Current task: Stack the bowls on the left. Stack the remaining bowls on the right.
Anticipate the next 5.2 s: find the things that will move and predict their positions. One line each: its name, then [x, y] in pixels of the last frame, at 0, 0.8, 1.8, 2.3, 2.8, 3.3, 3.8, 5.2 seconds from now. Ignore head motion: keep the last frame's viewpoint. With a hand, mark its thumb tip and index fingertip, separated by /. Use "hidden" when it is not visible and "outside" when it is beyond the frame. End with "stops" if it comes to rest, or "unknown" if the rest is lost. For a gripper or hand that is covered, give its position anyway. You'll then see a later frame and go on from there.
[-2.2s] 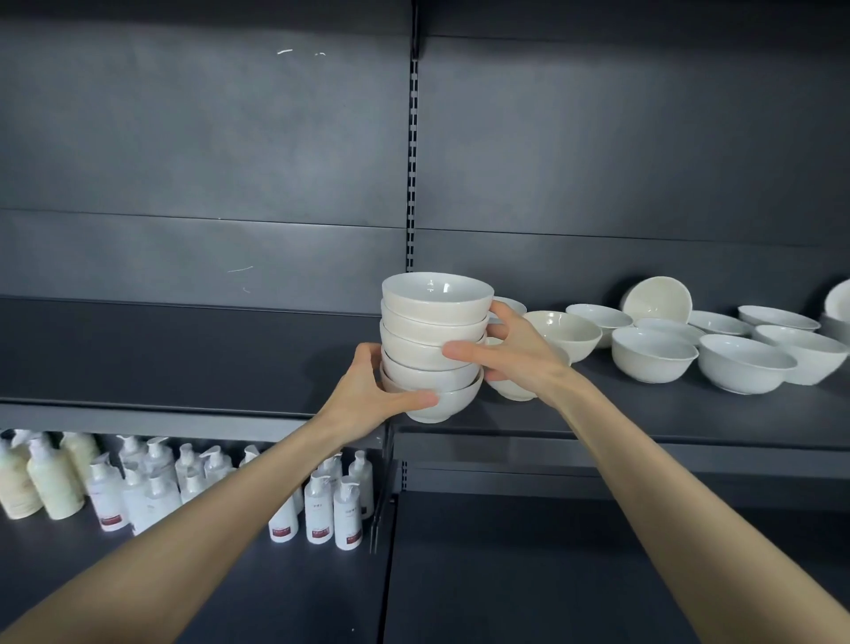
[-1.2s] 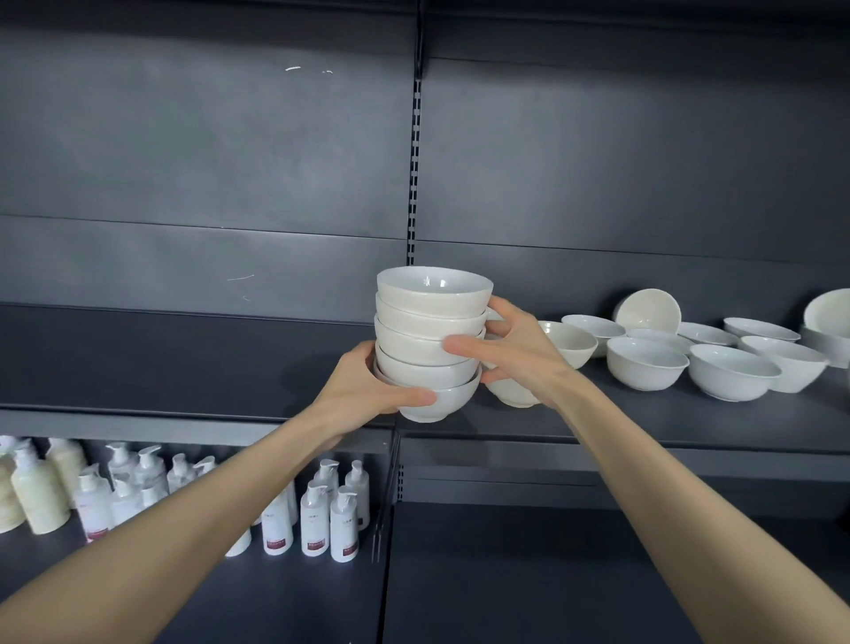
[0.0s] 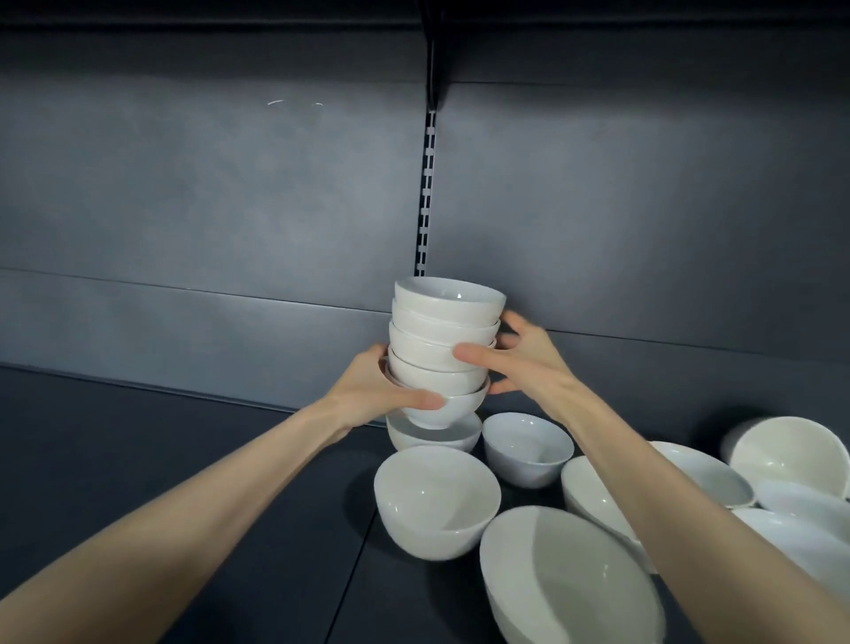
stack of five white bowls: [444, 351] [441, 378] stops
cream bowl: [437, 501] [437, 501] [437, 501] [437, 501] [437, 501] [437, 501] [437, 504] [541, 557]
cream bowl: [571, 584] [571, 584] [571, 584] [571, 584] [571, 584] [571, 584] [562, 565] [530, 581]
left hand: [443, 403]/[419, 354] [435, 431]/[416, 382] [435, 433]/[415, 386] [415, 417]/[387, 413] [411, 407]/[403, 381] [423, 531]/[417, 474] [423, 545]/[394, 533] [515, 612]/[497, 582]
right hand: [454, 354]/[474, 310] [448, 386]/[467, 341] [447, 383]/[468, 340] [453, 380]/[473, 354] [488, 401]/[502, 374] [549, 558]/[576, 514] outside/[605, 529] outside/[583, 549]

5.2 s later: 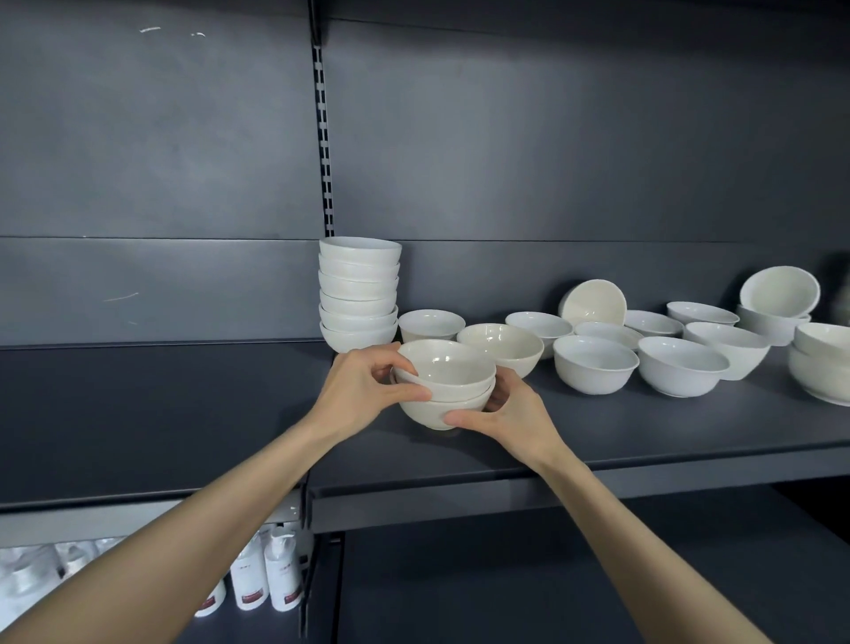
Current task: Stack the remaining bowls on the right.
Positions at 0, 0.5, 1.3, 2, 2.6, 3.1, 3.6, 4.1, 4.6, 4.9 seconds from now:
cream bowl: [445, 370] [444, 369] [480, 308] [507, 315] [504, 320] [498, 327] stops
cream bowl: [444, 409] [445, 408] [481, 345] [506, 347] [503, 350] [499, 354] [498, 355] [509, 351] stops
left hand: [431, 393]/[419, 380] [428, 396]/[421, 378] [456, 328]/[448, 296] [498, 334]/[485, 308] [496, 341]/[490, 312] [489, 345]/[481, 320] [488, 345]/[479, 325] [525, 307]/[510, 297] [595, 306]/[577, 291] [580, 307]/[553, 289]
right hand: [445, 420]/[470, 365] [445, 420]/[472, 367] [487, 353]/[514, 310] [519, 349]/[524, 322] [517, 360]/[512, 323] [510, 363]/[506, 329] [516, 366]/[509, 330] [586, 311]/[587, 295] [637, 284]/[635, 274] [616, 289]/[607, 277]

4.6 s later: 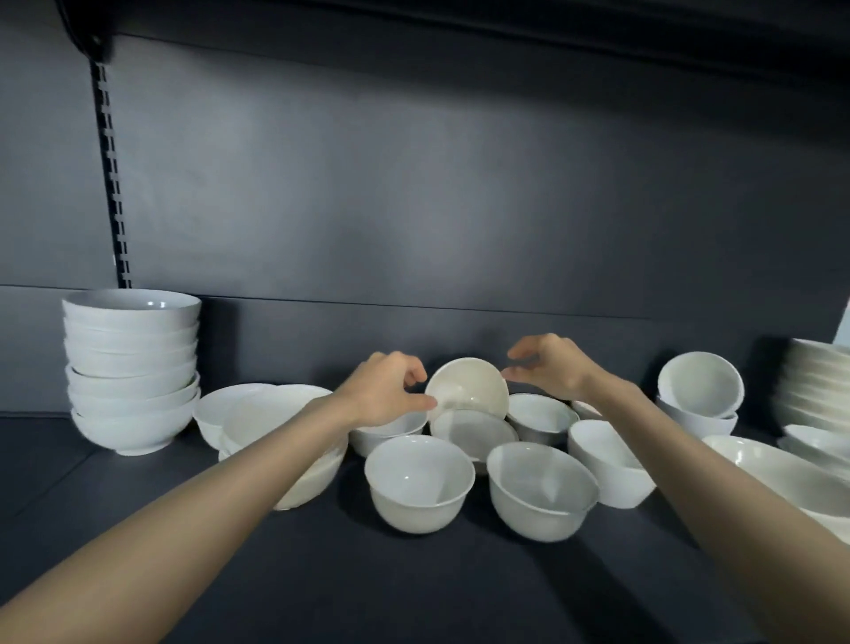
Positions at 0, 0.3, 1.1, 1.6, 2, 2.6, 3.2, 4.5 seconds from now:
cream bowl: [276, 422] [276, 422] [276, 422] [276, 422] [276, 422] [276, 422] [276, 422] [274, 443]
cream bowl: [315, 462] [315, 462] [315, 462] [315, 462] [315, 462] [315, 462] [315, 462] [275, 468]
cream bowl: [308, 489] [308, 489] [308, 489] [308, 489] [308, 489] [308, 489] [308, 489] [278, 491]
cream bowl: [466, 389] [466, 389] [467, 367] [432, 342] [335, 346] [276, 403] stops
left hand: [436, 399]/[425, 376] [440, 394]/[417, 366] [441, 376]/[437, 356] [434, 395]/[411, 292] [304, 374]/[287, 320] [244, 404]/[251, 381] [243, 453]/[257, 384] [255, 467]/[254, 412]
right hand: [501, 372]/[508, 356] [491, 372]/[489, 354] [489, 337]/[492, 348] [456, 306]/[460, 324] [372, 326]/[374, 321] [294, 420]/[312, 402] [294, 429]/[307, 390] [271, 425]/[337, 375]

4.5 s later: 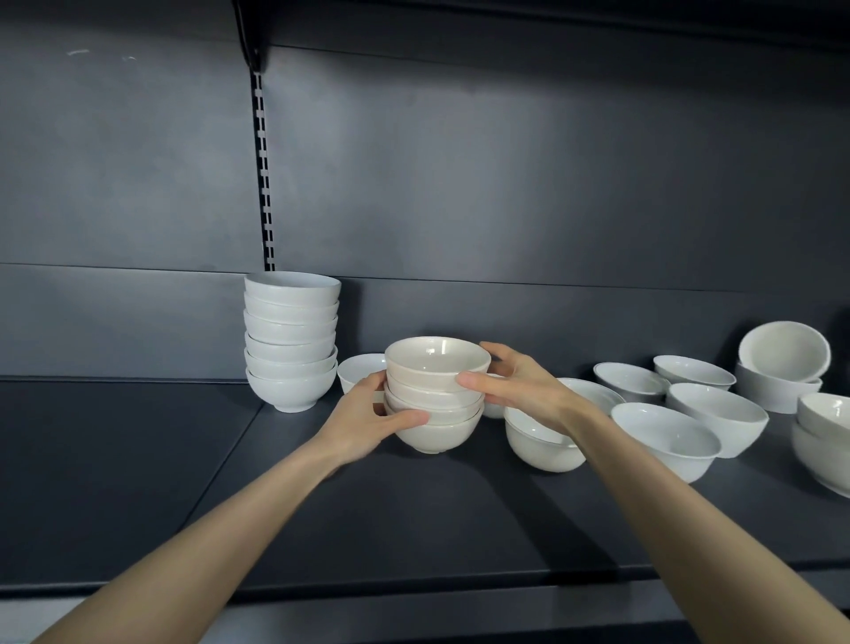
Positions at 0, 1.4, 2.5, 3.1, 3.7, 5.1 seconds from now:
cream bowl: [434, 397] [447, 399] [447, 399] [447, 399] [447, 399] [414, 409]
cream bowl: [437, 417] [450, 419] [450, 419] [450, 419] [450, 419] [415, 426]
cream bowl: [436, 437] [440, 436] [440, 436] [440, 436] [440, 436] [413, 446]
cream bowl: [437, 364] [449, 373] [449, 373] [449, 373] [449, 373] [414, 390]
pair of nested cream bowls: [825, 441] [825, 441] [819, 441] [653, 360] [455, 319] [415, 345]
left hand: [426, 415]/[409, 373] outside outside [750, 427]/[674, 367] [482, 364]/[439, 318] [419, 400]/[387, 340]
right hand: [454, 377]/[471, 342] outside outside [782, 361]/[738, 345] [503, 312]/[491, 293] [433, 353]/[449, 306]

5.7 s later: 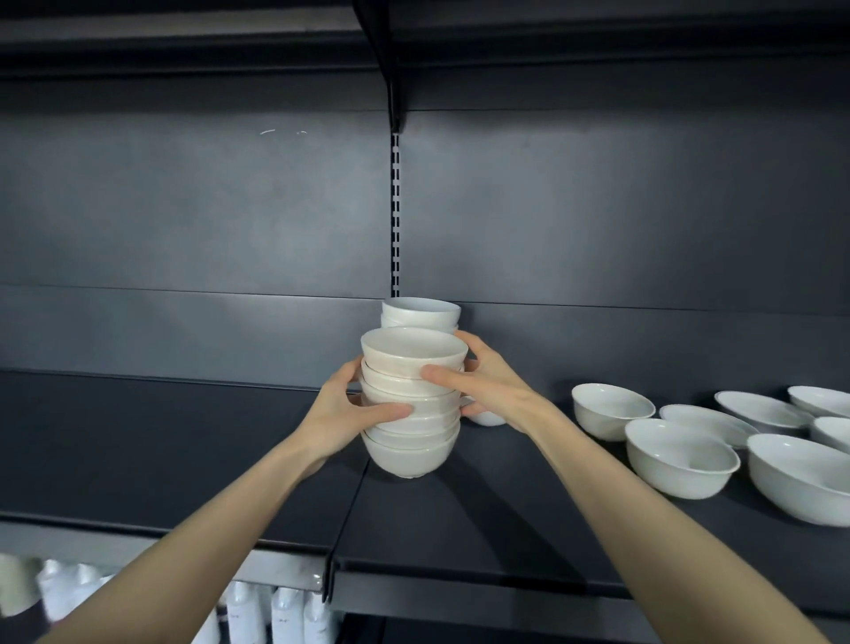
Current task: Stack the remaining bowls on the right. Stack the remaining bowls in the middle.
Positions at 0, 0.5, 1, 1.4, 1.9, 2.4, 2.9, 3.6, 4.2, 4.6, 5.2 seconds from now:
cream bowl: [410, 461] [392, 459] stops
small white flared bowl: [486, 416] [486, 416] [486, 416] [486, 416] [491, 392] [545, 361] [569, 383] [544, 414] [543, 415] [567, 398] [683, 401]
small white flared bowl: [611, 409] [611, 409] [611, 409] [611, 409] [611, 409] [595, 409] [574, 427] [545, 451] [540, 452] [564, 439] [680, 443]
left hand: [412, 411]/[387, 356] [397, 417]/[379, 373] [502, 435]/[493, 420] [539, 416]/[523, 389] [519, 404]/[507, 397] [550, 371]/[551, 369] [564, 391]/[568, 391] [535, 415]/[527, 387] [536, 410]/[525, 397] [557, 396]/[550, 378] [675, 400]/[664, 378]
right hand: [424, 374]/[440, 336] [430, 383]/[447, 334] [573, 404]/[570, 379] [635, 400]/[629, 378] [623, 412]/[618, 373] [615, 417]/[613, 374] [594, 428]/[581, 395] [551, 450]/[576, 417] [542, 458]/[570, 429] [566, 447]/[595, 414] [675, 449]/[717, 414]

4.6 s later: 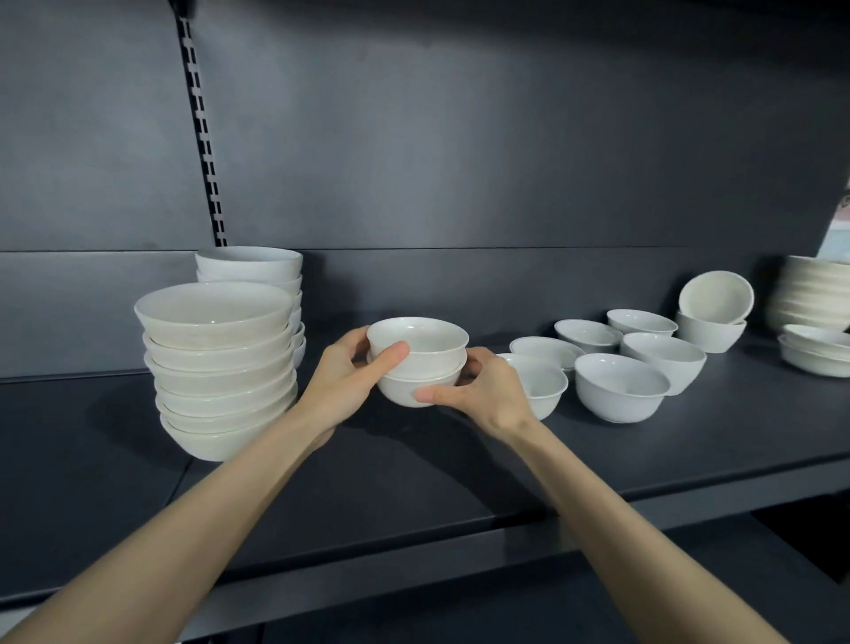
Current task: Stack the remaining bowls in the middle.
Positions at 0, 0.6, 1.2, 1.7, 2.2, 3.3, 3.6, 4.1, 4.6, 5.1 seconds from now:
small white flared bowl: [418, 345] [523, 334] [498, 348] [498, 346] [497, 347] [590, 362] [616, 372] stops
small white flared bowl: [417, 388] [517, 375] [492, 383] [492, 383] [491, 381] [569, 396] [593, 393] stops
small white flared bowl: [538, 385] [538, 385] [538, 385] [498, 402] [499, 404] [629, 425] [657, 413] [645, 409] stops
small white flared bowl: [620, 386] [620, 386] [620, 386] [620, 386] [620, 386] [691, 309] [671, 326] [647, 332] [650, 338] [645, 340]
left hand: [404, 344]/[398, 326] [514, 335]/[505, 314] [488, 348]/[481, 326] [487, 352]/[482, 331] [502, 384]/[472, 339] [618, 417]/[563, 361] [649, 403]/[596, 365] [621, 398]/[603, 363] [650, 395]/[603, 359] [648, 397]/[591, 359]
right hand: [418, 396]/[448, 357] [516, 381]/[551, 342] [495, 393]/[514, 359] [500, 401]/[519, 353] [518, 400]/[539, 360] [678, 321]/[674, 302] [661, 343]/[636, 309] [641, 354]/[627, 321] [641, 355]/[631, 325] [689, 341]/[677, 308]

